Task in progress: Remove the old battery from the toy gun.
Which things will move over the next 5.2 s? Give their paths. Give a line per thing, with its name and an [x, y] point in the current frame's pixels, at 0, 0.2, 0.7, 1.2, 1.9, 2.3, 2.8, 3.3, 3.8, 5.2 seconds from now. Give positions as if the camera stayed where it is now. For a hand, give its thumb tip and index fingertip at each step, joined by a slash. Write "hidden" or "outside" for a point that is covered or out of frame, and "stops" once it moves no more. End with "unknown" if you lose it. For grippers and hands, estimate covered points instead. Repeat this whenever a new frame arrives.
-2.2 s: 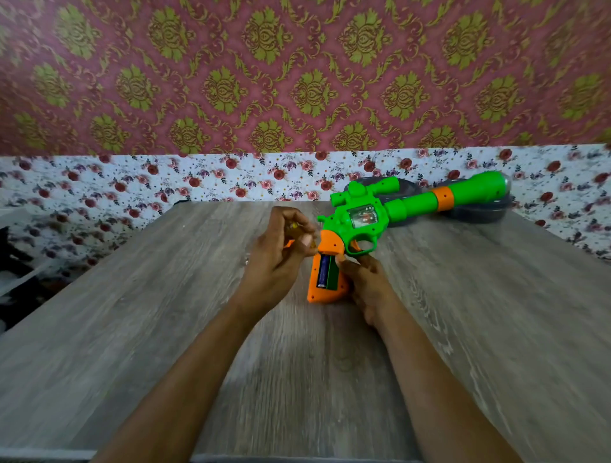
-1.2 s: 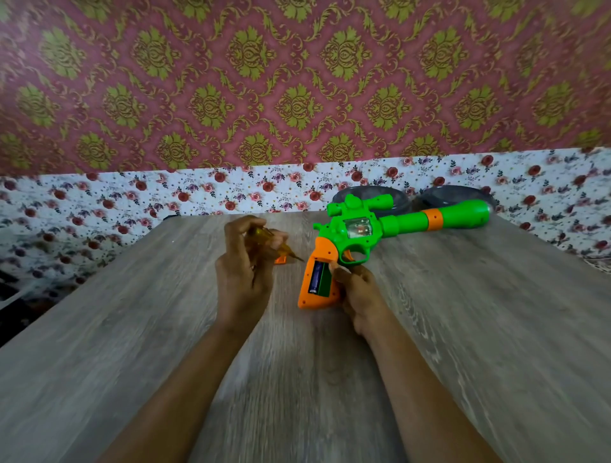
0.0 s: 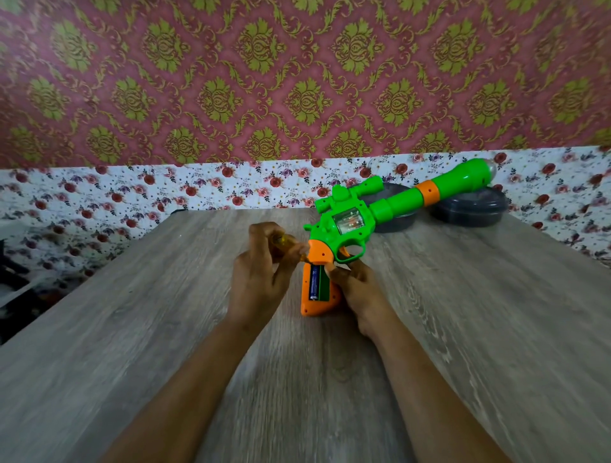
green and orange toy gun: [348, 221] [350, 220] [351, 221] [346, 220] [344, 219] [347, 221] [343, 221] [350, 223] [347, 222] [344, 209]
yellow-handled screwdriver: [289, 245] [288, 244] [272, 244] [284, 249] [265, 264] [284, 246] [276, 269] hidden hidden [235, 250]
purple AA battery: [314, 283] [314, 283] [314, 283] [314, 283] [314, 283] [314, 283] [312, 286] [314, 282] [312, 279] [254, 276]
left hand: [304, 245]/[279, 231] [299, 238]/[276, 227] [270, 222]/[253, 218] [283, 235]/[270, 228] [245, 249]/[251, 258] [284, 238]/[275, 223] [256, 255]/[265, 261] [259, 231]/[259, 228] [321, 279]/[311, 266] [242, 245]/[238, 249]
right hand: [323, 265]/[322, 252] [325, 264]/[323, 251] [323, 265]/[323, 252] [317, 262]/[320, 251] [318, 266]/[316, 256] [320, 266]/[320, 253] [320, 268]/[315, 257] [324, 266]/[320, 255] [323, 264]/[318, 251] [319, 259]/[322, 238]

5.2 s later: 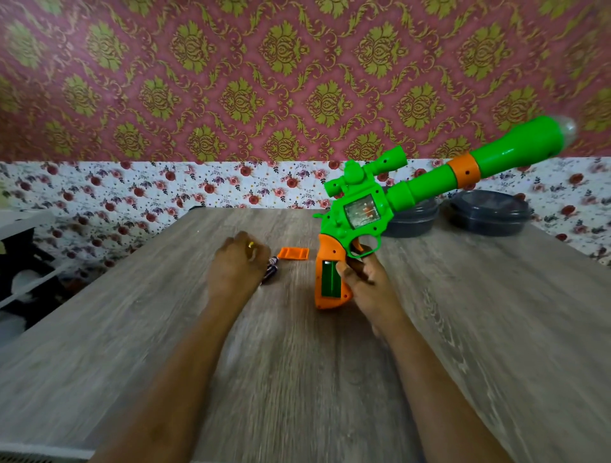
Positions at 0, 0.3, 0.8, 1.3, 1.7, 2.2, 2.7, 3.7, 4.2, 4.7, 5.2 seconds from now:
green and orange toy gun: [362, 212] [367, 215] [370, 227] [377, 230] [374, 228] [374, 229] [379, 228] [369, 221] [373, 220] [347, 208] [299, 227]
yellow-handled screwdriver: [252, 248] [281, 223] [312, 246] [317, 250] [312, 258] [317, 252] [312, 258] [290, 241] [286, 265] [287, 313] [283, 326]
left hand: [259, 243]/[255, 247] [287, 226]/[298, 216] [313, 242]/[308, 223] [312, 244]/[315, 229] [311, 244]/[319, 234] [315, 247]/[319, 236] [308, 245]/[312, 232] [273, 222]/[275, 220] [263, 255]/[273, 257] [315, 258]/[314, 267] [316, 267]/[324, 276]
right hand: [335, 261]/[339, 239] [340, 262]/[342, 244] [340, 268]/[339, 261] [347, 268]/[342, 262] [345, 270]/[342, 258] [346, 270]/[340, 260] [343, 269]/[342, 260] [342, 265]/[340, 251] [345, 265]/[341, 255] [339, 257]/[343, 242] [325, 278]/[322, 241]

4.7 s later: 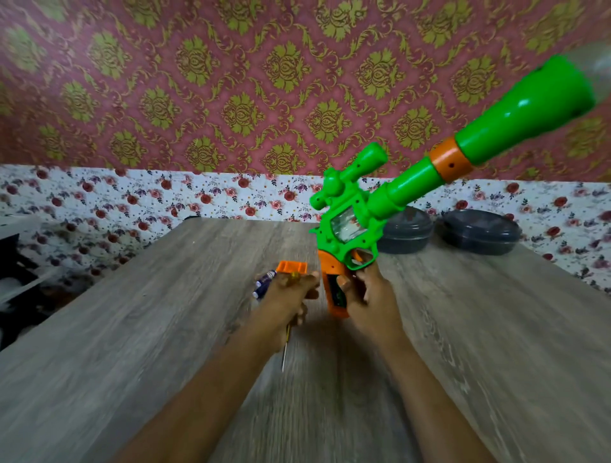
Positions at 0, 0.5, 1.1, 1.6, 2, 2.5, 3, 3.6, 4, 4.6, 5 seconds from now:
green and orange toy gun: [349, 224] [303, 242] [326, 231] [321, 236] [328, 234] [358, 226] [359, 240] [355, 246] [349, 251] [336, 271] [322, 293]
yellow-handled screwdriver: [288, 329] [285, 343] [289, 339] [287, 341] [275, 332] [234, 269] [219, 269] [201, 270] [202, 277] [200, 284] [200, 284]
purple AA battery: [334, 290] hidden hidden hidden [325, 296] [243, 281] [246, 286] stops
left hand: [317, 274]/[316, 282] [318, 283]/[327, 292] [324, 283]/[330, 289] [320, 296]/[326, 294] [318, 294]/[321, 300] [238, 277]/[229, 276] [222, 251]/[228, 264] [192, 273]/[194, 267] [193, 285]/[189, 280] [276, 277]/[274, 266] [296, 310]/[292, 295]
right hand: [341, 273]/[345, 257] [328, 294]/[326, 257] [337, 278]/[342, 271] [332, 291]/[340, 271] [337, 280]/[343, 262] [341, 278]/[343, 266] [338, 279]/[338, 278] [334, 283]/[333, 287] [332, 285]/[332, 293] [321, 305]/[322, 307] [307, 329]/[300, 328]

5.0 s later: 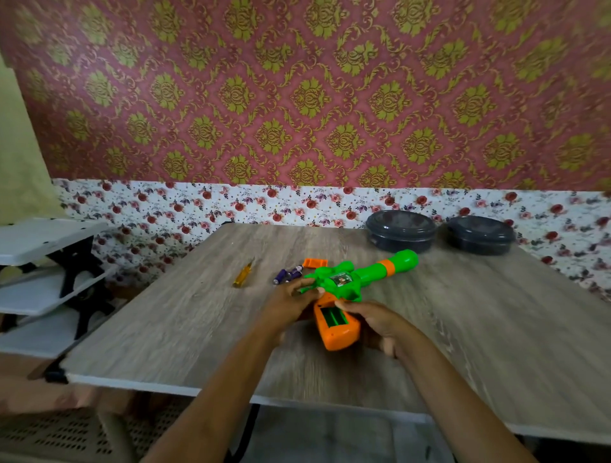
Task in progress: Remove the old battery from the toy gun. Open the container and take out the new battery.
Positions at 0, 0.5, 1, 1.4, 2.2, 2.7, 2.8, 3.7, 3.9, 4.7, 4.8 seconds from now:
green and orange toy gun: [342, 280] [334, 290] stops
round translucent plastic container: [479, 242] [479, 242] [479, 242] [479, 242] [496, 271] [525, 340] [519, 338] [496, 339] [494, 337] [486, 329] [484, 326]
round dark grey container lid: [480, 228] [480, 228] [480, 228] [480, 228] [502, 253] [538, 314] [533, 312] [518, 314] [516, 314] [529, 286] [527, 268]
left hand: [322, 290]/[318, 281] [317, 302]/[305, 296] [429, 283]/[421, 273] [486, 269]/[481, 243] [498, 270]/[512, 255] [529, 358]/[549, 315] [534, 368]/[539, 323] [582, 366]/[557, 337] [579, 364]/[558, 335] [585, 308]/[578, 282] [577, 283]/[569, 263]
right hand: [331, 304]/[325, 303] [337, 312]/[350, 330] [494, 294]/[503, 286] [518, 301]/[538, 293] [530, 289]/[569, 279] [568, 391]/outside [545, 392]/[597, 340] [526, 370]/[586, 336] [531, 373]/[585, 339] [519, 370]/[580, 345] [517, 371]/[588, 343]

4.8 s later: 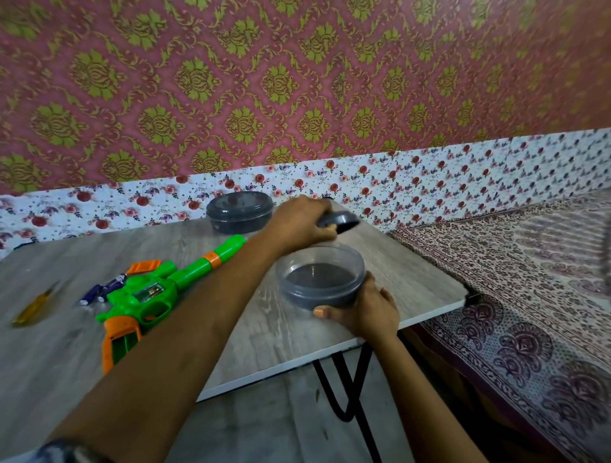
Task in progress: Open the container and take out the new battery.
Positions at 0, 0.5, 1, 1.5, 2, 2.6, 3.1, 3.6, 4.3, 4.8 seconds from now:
purple AA battery: [116, 283] [116, 283] [116, 283] [116, 283] [116, 283] [116, 283] [115, 280] [131, 250] [164, 231] [325, 249]
purple AA battery: [109, 291] [109, 291] [109, 291] [109, 291] [109, 291] [109, 291] [109, 291] [115, 279] [118, 240] [297, 240]
purple AA battery: [91, 295] [91, 295] [91, 295] [91, 295] [91, 295] [94, 290] [89, 291] [100, 275] [118, 246] [296, 247]
round dark grey container lid: [323, 222] [283, 194] [292, 231] [295, 236] [302, 236] stops
left hand: [336, 228]/[333, 212] [270, 198]/[265, 198] [276, 229]/[267, 224] [269, 235]/[267, 240] [61, 275]/[60, 283] [90, 290]/[85, 290] [90, 286]/[79, 289] [112, 280]/[105, 281] [119, 244]/[114, 243] [292, 251]/[291, 249]
right hand: [313, 310]/[362, 270] [345, 254]/[362, 246] [346, 254]/[351, 249] [345, 257]/[357, 241] [156, 264]/[164, 249] [122, 273]/[109, 266] [119, 274]/[112, 277] [141, 252]/[141, 248] [171, 238]/[180, 234] [324, 251]/[337, 251]

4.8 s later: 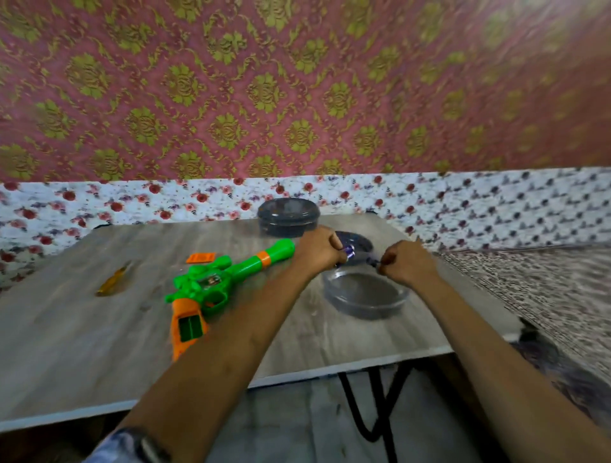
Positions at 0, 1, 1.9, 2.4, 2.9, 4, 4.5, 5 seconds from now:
purple AA battery: [374, 263] [370, 292] [370, 292] hidden hidden hidden hidden hidden
purple AA battery: [348, 250] hidden [359, 316] hidden hidden hidden hidden hidden
purple AA battery: [348, 257] [343, 280] [343, 280] hidden hidden hidden hidden hidden
round translucent plastic container: [365, 291] [357, 290] [360, 292] [362, 297] [360, 299] [360, 300] [361, 294] [359, 244]
round dark grey container lid: [349, 243] [342, 245] [327, 196] [342, 264] [361, 273] [360, 275] [363, 271] [360, 227]
left hand: [342, 260]/[342, 258] [328, 245]/[335, 244] [316, 185]/[312, 184] [311, 249]/[323, 247] [338, 258]/[331, 258] [348, 261]/[338, 265] [357, 288]/[352, 263] [355, 231]/[352, 223]
right hand: [373, 264]/[384, 265] [401, 265]/[401, 260] [404, 267]/[395, 264] [405, 262]/[393, 267] [399, 260]/[391, 268] [392, 267]/[388, 268] [376, 275]/[391, 258] [370, 225]/[379, 219]

